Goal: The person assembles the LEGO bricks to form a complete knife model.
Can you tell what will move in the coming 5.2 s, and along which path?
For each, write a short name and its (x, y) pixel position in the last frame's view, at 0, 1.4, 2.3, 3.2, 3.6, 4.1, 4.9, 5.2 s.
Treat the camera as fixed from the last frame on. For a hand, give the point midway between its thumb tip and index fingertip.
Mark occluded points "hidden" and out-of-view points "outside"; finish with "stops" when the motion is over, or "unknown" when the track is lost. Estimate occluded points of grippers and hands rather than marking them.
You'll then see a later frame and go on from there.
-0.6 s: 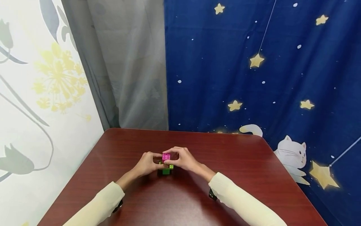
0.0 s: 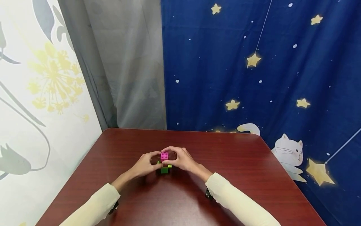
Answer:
right hand: (159, 157) (165, 156) (176, 149) (176, 152) (174, 153) (177, 153) (173, 152) (171, 150)

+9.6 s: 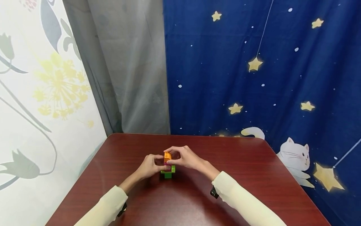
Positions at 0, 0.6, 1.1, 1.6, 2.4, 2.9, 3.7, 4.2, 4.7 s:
green and pink LEGO knife body: (168, 168) (168, 169) (168, 168) (168, 169) (170, 168) (177, 165) (187, 164) stops
orange curved LEGO brick: (168, 157) (167, 157) (168, 158) (168, 157) (170, 154) (178, 149) (187, 148) stops
left hand: (166, 164) (167, 165) (166, 165) (165, 166) (164, 167) (172, 162) (181, 161) stops
right hand: (162, 159) (162, 159) (162, 159) (162, 159) (168, 162) (177, 156) (186, 156) stops

